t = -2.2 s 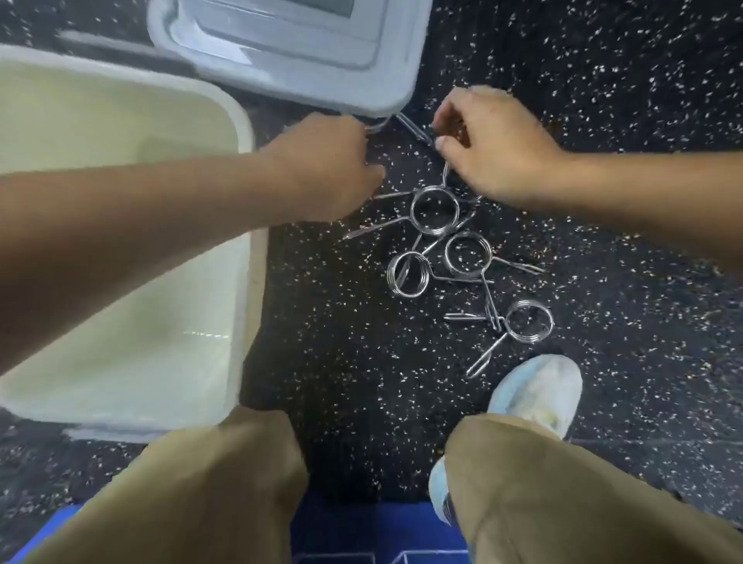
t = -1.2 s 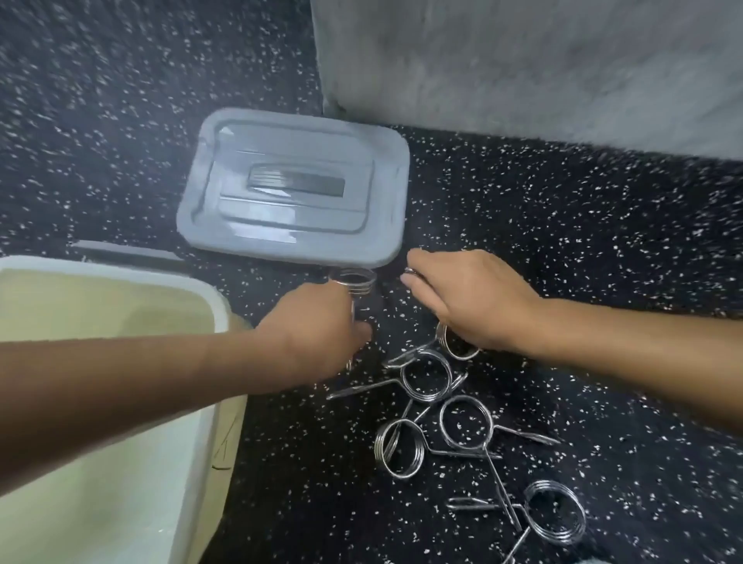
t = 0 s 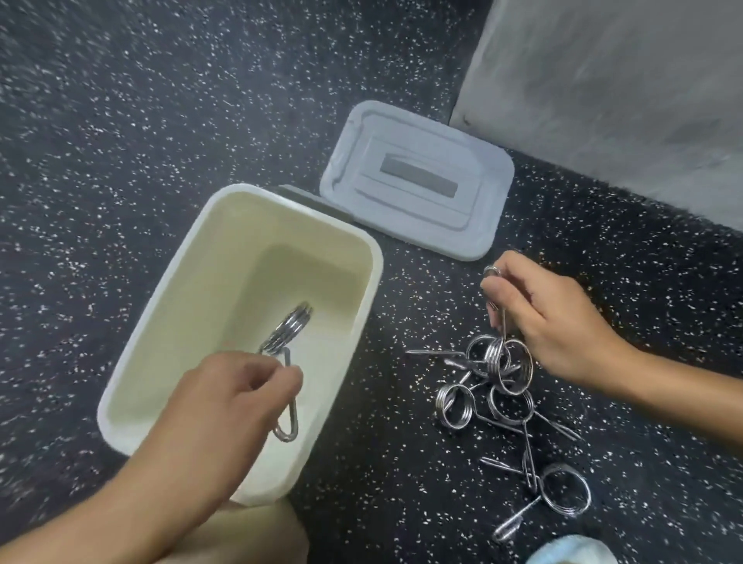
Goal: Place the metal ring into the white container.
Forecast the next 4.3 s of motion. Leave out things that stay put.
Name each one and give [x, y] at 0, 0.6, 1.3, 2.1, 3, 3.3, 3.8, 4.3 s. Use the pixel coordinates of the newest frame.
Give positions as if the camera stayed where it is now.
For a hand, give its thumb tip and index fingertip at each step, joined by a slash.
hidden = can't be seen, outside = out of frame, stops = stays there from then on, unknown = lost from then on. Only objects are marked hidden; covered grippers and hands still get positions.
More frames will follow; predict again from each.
metal spring ring clip: [284, 337] [262, 331] [234, 347] [249, 365] stops
metal spring ring clip: [507, 361] [392, 362] [335, 335] [233, 276] [256, 281] [261, 284] [273, 287] [273, 287]
left hand: [299, 366]/[244, 404] [281, 343]/[291, 369] [269, 365]/[288, 395] [158, 316]/[173, 367] [180, 335]/[188, 384] [188, 339]/[195, 386] [262, 337]/[264, 383] [421, 352]/[404, 397]
right hand: [484, 277]/[491, 303] [420, 286]/[420, 301] [369, 242]/[375, 273] [230, 252]/[259, 272] [352, 276]/[322, 278] [338, 272]/[323, 287] [299, 256]/[317, 264] [509, 327]/[544, 353]

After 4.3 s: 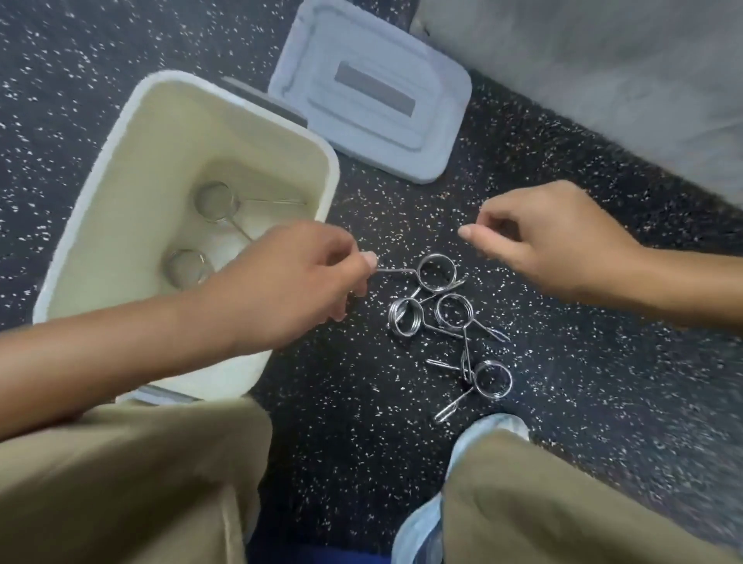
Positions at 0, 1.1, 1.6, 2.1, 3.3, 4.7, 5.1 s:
metal spring ring clip: [407, 316] [413, 317] [400, 313] [359, 287] [192, 262] [243, 275] [220, 278]
metal spring ring clip: [455, 313] [461, 317] [484, 314] [473, 292] [391, 247] [214, 149] [200, 181]
left hand: [378, 247]/[362, 292] [405, 310]/[393, 312] [387, 300]/[382, 298] [339, 300]/[338, 289] [153, 262]/[152, 281] [208, 283]/[222, 271] [186, 289]/[205, 271]
right hand: [459, 229]/[487, 254] [500, 329]/[475, 328] [493, 336]/[490, 332] [476, 314]/[474, 307] [390, 275]/[390, 272] [253, 168]/[228, 169] [232, 173]/[219, 187]

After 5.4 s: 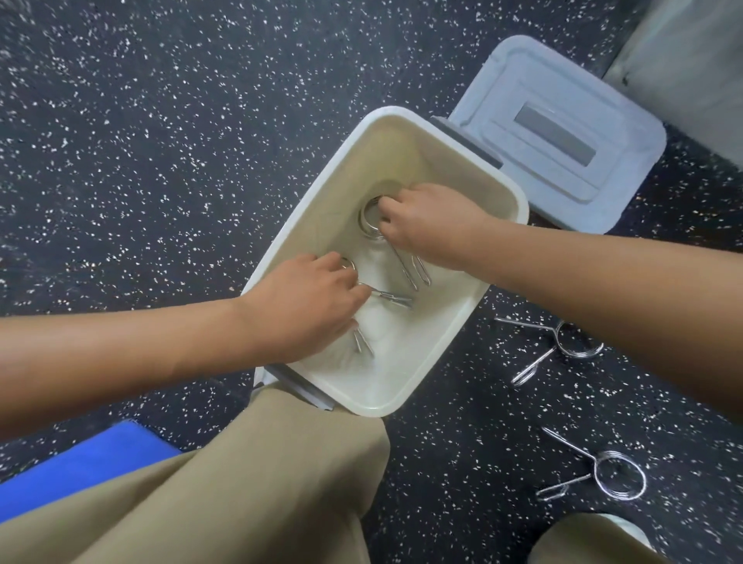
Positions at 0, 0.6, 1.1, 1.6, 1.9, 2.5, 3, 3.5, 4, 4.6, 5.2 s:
metal spring ring clip: [576, 338] [576, 338] [576, 338] [576, 338] [576, 338] [575, 337] [576, 340] [569, 340] [627, 316] [513, 236] [366, 291]
metal spring ring clip: [615, 476] [615, 476] [615, 476] [615, 476] [615, 476] [611, 466] [614, 460] [601, 409] [637, 352] [614, 288] [552, 275]
left hand: [358, 320]/[349, 298] [378, 326]/[356, 306] [490, 310]/[444, 295] [618, 354]/[580, 338] [578, 353]/[562, 324] [563, 337]/[547, 320] [567, 330]/[556, 326] [562, 332]/[550, 331] [624, 329]/[608, 331] [533, 245]/[487, 266] [362, 269]/[344, 280]
right hand: [437, 226]/[427, 236] [438, 197]/[423, 203] [520, 297]/[510, 297] [644, 390]/[627, 383] [639, 443]/[639, 447] [600, 464]/[626, 485] [618, 471]/[626, 483] [606, 415]/[602, 420] [624, 343]/[599, 352] [611, 283]/[588, 315] [564, 289]/[534, 312]

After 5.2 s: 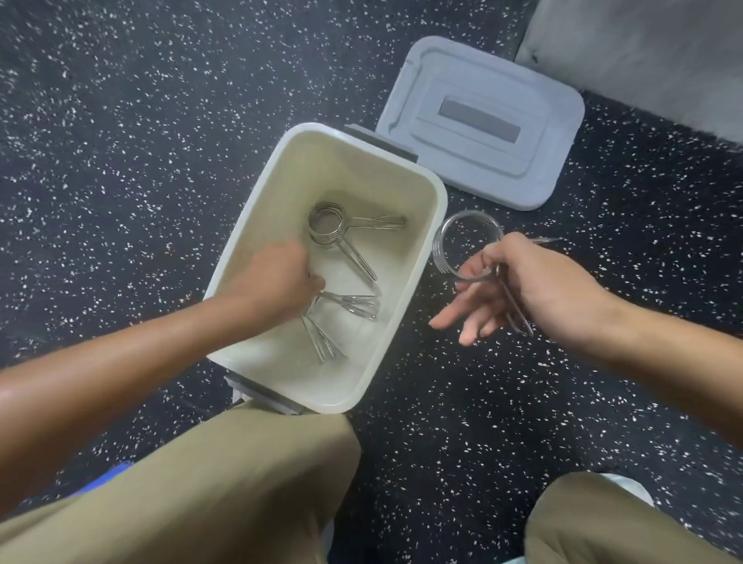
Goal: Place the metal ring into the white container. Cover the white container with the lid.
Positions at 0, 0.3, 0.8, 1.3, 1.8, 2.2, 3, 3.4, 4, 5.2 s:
metal spring ring clip: [471, 248] [452, 264] [403, 181] [310, 201] [322, 213] [331, 197] [331, 197] [331, 197] [331, 197] hidden
gray plastic lid with handle: [479, 121] [479, 121] [479, 121] [479, 121] [479, 121] [479, 121] [477, 121] [483, 131] [548, 136] [311, 265]
left hand: [313, 277]/[294, 289] [316, 278]/[296, 289] [327, 279]/[298, 289] [315, 273]/[283, 293] [321, 274]/[290, 289] [325, 264]/[296, 282] [343, 223]/[315, 248] [341, 221]/[313, 249] [344, 207]/[319, 235] [258, 189]/[224, 218]
right hand: [483, 259]/[462, 285] [471, 266]/[455, 306] [421, 170]/[444, 253] [325, 196]/[350, 222] [335, 212]/[342, 221] [327, 163]/[351, 186] [470, 124]/[480, 105] [481, 134]/[502, 115] [541, 146]/[582, 162] [329, 264]/[326, 279]

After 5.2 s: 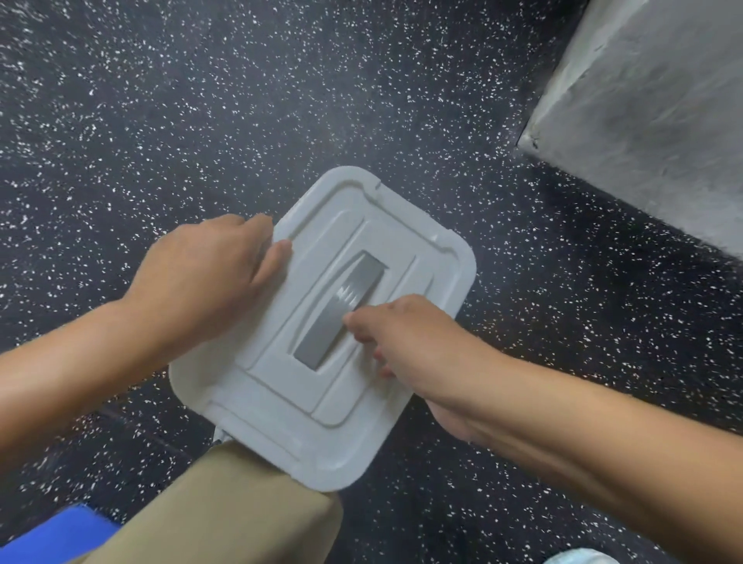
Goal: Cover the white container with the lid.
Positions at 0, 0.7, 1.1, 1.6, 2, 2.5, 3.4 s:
gray plastic lid with handle: [331, 320] [328, 313] [331, 311] [328, 314] [327, 316] [330, 312] [343, 311]
left hand: [287, 239]/[249, 263] [296, 378]/[304, 311] [285, 419]/[338, 372] [295, 451]/[336, 377] [284, 436]/[329, 388] [370, 379]/[348, 369] [456, 320]/[431, 330]
right hand: [349, 321]/[344, 336] [392, 243]/[384, 234] [394, 205]/[397, 227] [394, 211]/[397, 208] [392, 217]/[399, 209] [392, 215]/[400, 211] [460, 278]/[445, 301]

